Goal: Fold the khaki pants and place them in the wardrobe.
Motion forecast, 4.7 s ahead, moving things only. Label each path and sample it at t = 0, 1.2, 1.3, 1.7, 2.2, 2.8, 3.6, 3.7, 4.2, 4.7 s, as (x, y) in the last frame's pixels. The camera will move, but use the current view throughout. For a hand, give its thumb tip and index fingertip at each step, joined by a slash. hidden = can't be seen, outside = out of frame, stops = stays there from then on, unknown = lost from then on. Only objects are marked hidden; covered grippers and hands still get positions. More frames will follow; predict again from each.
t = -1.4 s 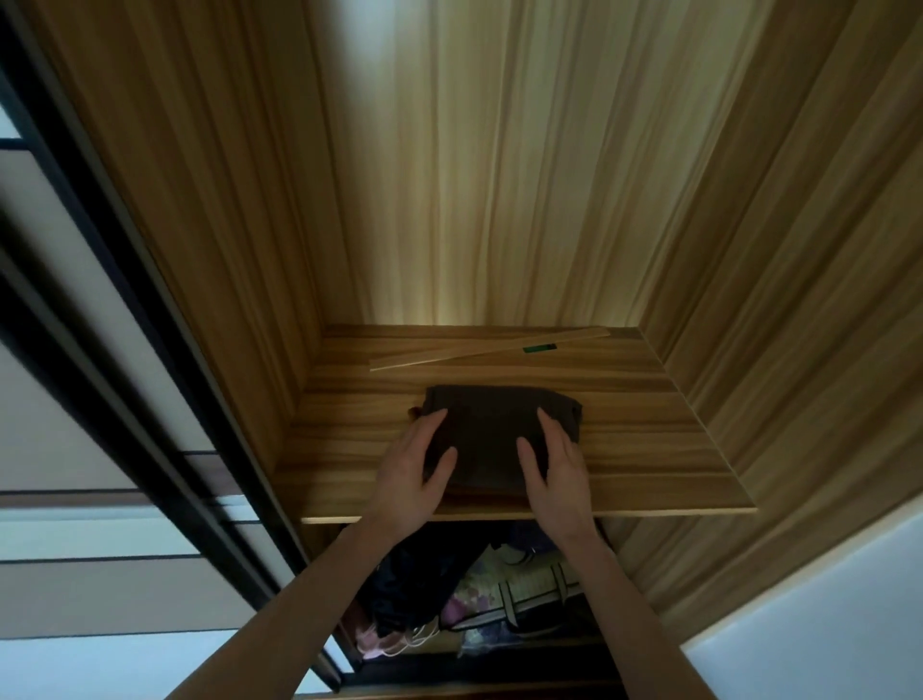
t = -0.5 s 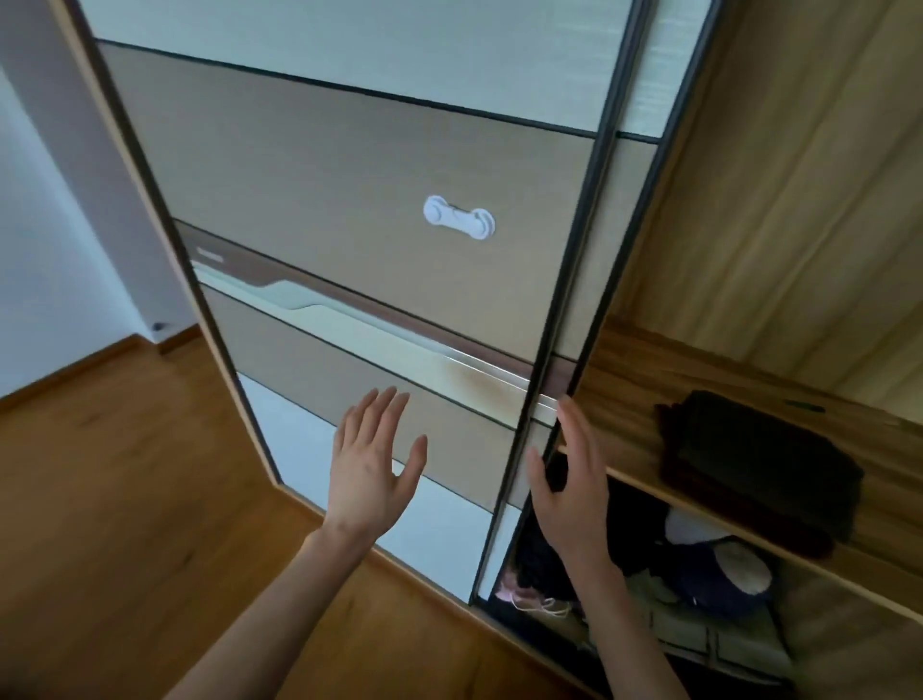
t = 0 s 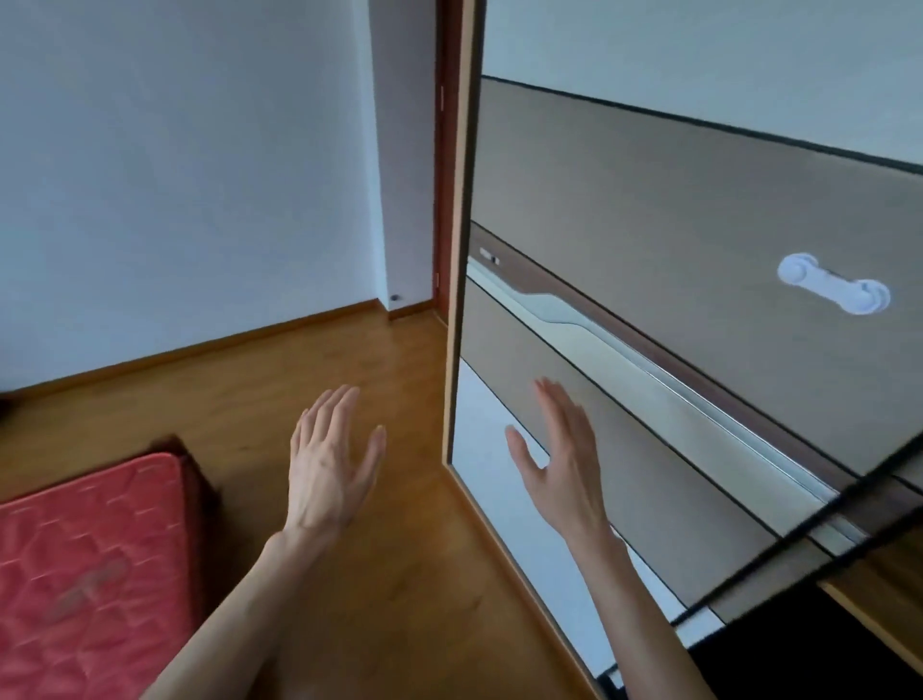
left hand: (379, 426)/(358, 390) (175, 274)/(137, 252) (163, 269)/(124, 249) (97, 238)/(62, 224) (50, 230)/(18, 220) outside outside outside outside outside
right hand: (513, 427)/(536, 380) (251, 248)/(253, 221) (235, 244)/(237, 218) (169, 209)/(172, 193) (107, 198)/(109, 193) (13, 164)/outside outside outside outside outside

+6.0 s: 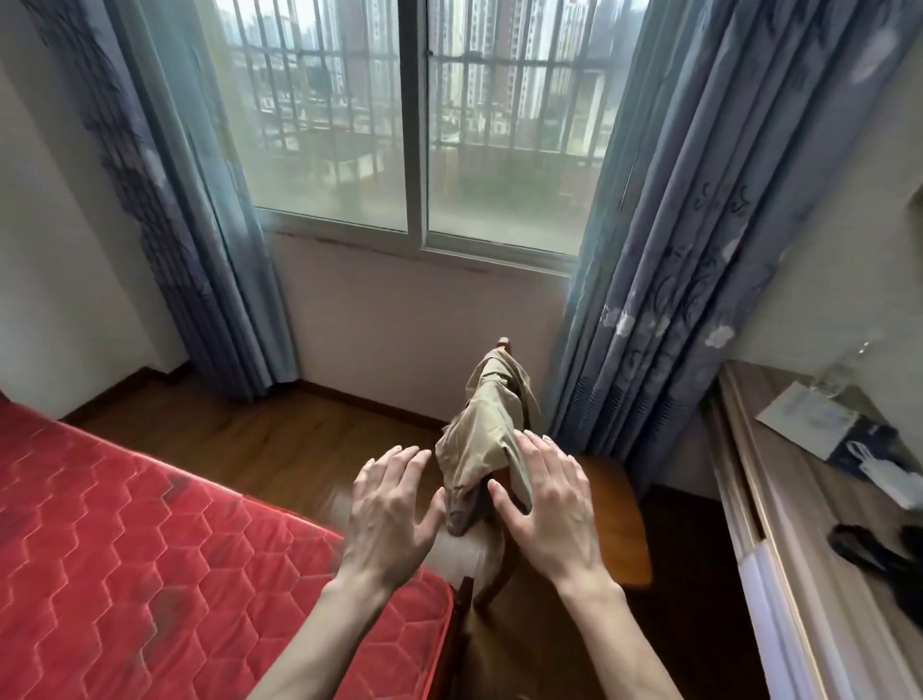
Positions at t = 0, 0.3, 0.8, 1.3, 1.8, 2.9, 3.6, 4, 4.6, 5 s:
left hand: (440, 493)/(427, 456) (443, 437)/(430, 416) (457, 395)/(445, 387) (459, 414)/(450, 416) (448, 406)/(433, 407) (422, 300)/(421, 299) (350, 309)/(331, 279) (221, 480)/(183, 421) outside outside
right hand: (494, 481)/(519, 432) (487, 417)/(504, 382) (490, 352)/(497, 332) (493, 357)/(499, 345) (496, 332)/(495, 327) (471, 305)/(475, 302) (358, 323)/(363, 318) (215, 307)/(204, 313) (40, 347)/(50, 332) outside

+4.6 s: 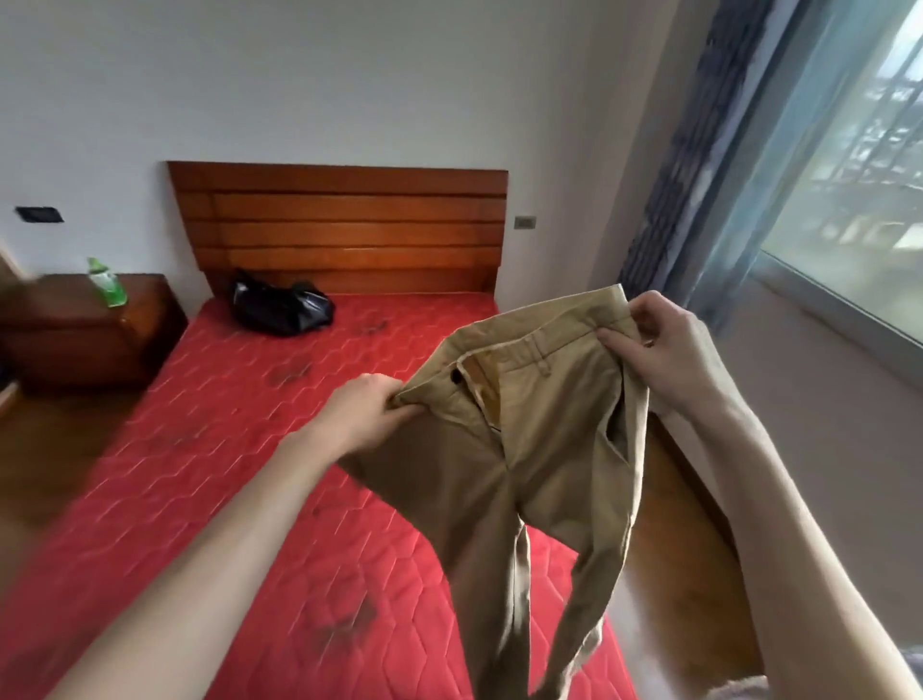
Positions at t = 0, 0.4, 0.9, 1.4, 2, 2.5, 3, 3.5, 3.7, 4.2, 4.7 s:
left hand: (430, 406)/(408, 413) (415, 284)/(377, 288) (366, 302)/(310, 307) (248, 290)/(236, 309) (305, 286)/(314, 320) (310, 349)/(330, 330) (307, 346)/(315, 316) (343, 358)/(333, 339) (334, 348)/(337, 340) (337, 349)/(343, 304) (312, 414)/(306, 416)
right hand: (599, 333)/(612, 326) (600, 254)/(611, 249) (527, 284)/(532, 271) (515, 253)/(512, 267) (279, 353)/(282, 312) (348, 353)/(321, 299) (417, 306)/(406, 328) (449, 296)/(447, 307) (447, 300)/(458, 306) (424, 322)/(425, 316) (398, 415)/(409, 411)

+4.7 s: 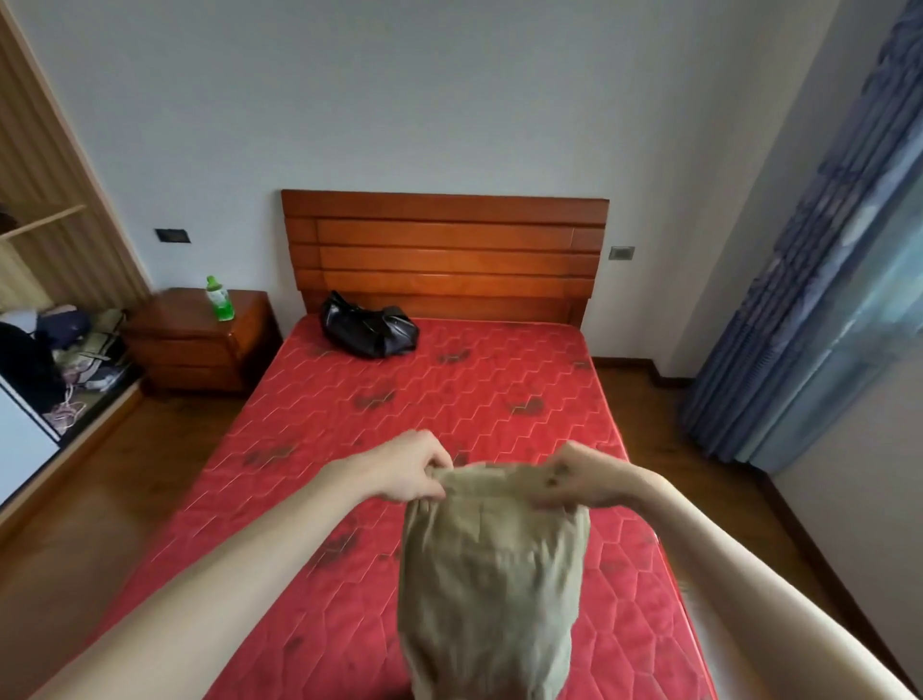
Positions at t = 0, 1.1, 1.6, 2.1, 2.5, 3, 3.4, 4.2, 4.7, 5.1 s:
khaki pants: (490, 585) (491, 462) (502, 607) (502, 627) (504, 631) (506, 641) (507, 631) (505, 637) (498, 637) (495, 638)
left hand: (442, 494)/(438, 498) (452, 500)/(475, 483) outside outside outside outside outside outside outside outside
right hand: (538, 507)/(559, 509) (570, 503)/(568, 501) outside outside outside outside outside outside outside outside

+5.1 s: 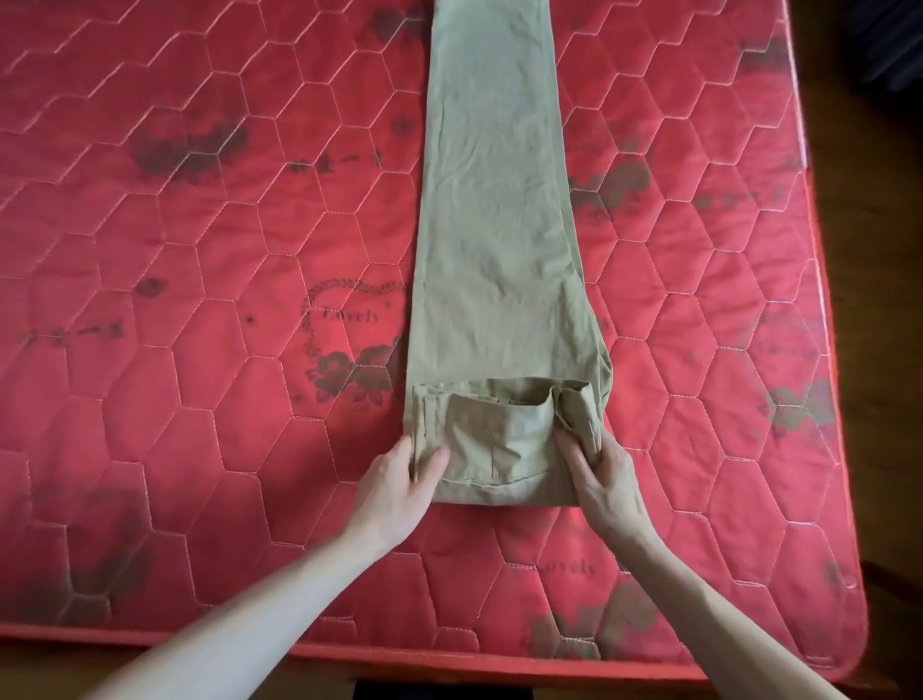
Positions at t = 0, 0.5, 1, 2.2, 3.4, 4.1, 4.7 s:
khaki pants: (498, 289) (496, 282) (501, 268) (500, 277) (491, 304) (488, 289) (488, 281)
left hand: (441, 443)/(431, 462) (430, 401)/(424, 427) (486, 421)/(481, 381) (397, 408)/(439, 377) (427, 415)/(413, 425) (409, 401)/(390, 378) (453, 410)/(456, 354)
right hand: (563, 436)/(558, 440) (565, 393)/(576, 403) (559, 390)/(585, 353) (611, 421)/(567, 388) (570, 434)/(582, 440) (568, 364)/(579, 379) (536, 379)/(564, 334)

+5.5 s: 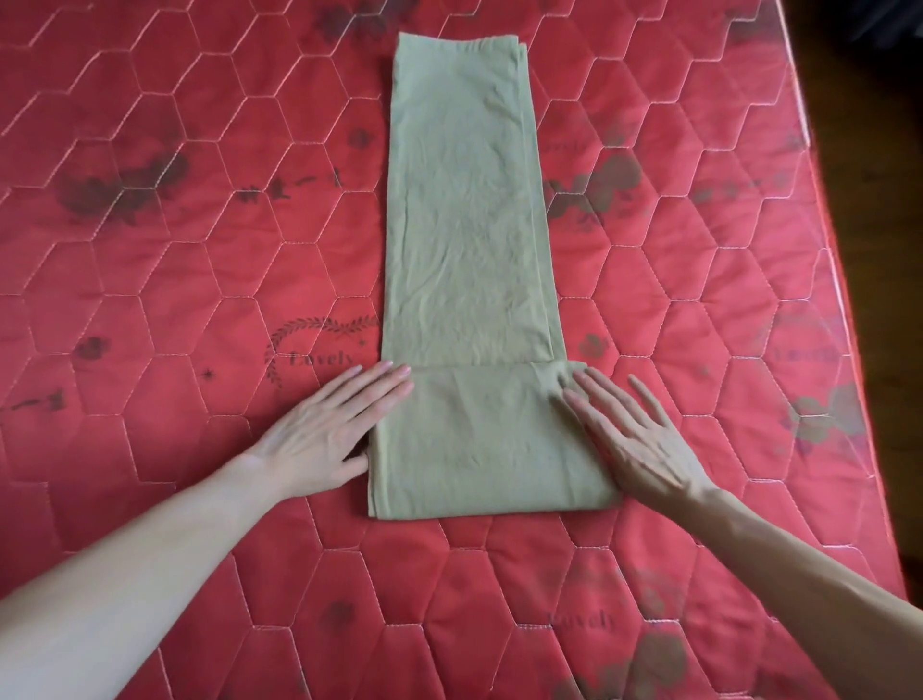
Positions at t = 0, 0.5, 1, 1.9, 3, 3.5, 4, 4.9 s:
khaki pants: (473, 310) (475, 330) (478, 364) (473, 338) (476, 340) (473, 372) (463, 377) (459, 361)
left hand: (358, 444)/(403, 376) (392, 469)/(412, 397) (377, 417)/(411, 428) (386, 387)/(382, 416) (377, 460)/(417, 377) (382, 432)/(399, 387) (387, 378)/(377, 386) (447, 424)/(441, 356)
right hand: (607, 425)/(574, 384) (584, 461)/(568, 404) (648, 421)/(586, 452) (521, 410)/(537, 359) (582, 455)/(547, 379) (562, 446)/(586, 440) (545, 356)/(561, 337) (491, 402)/(492, 338)

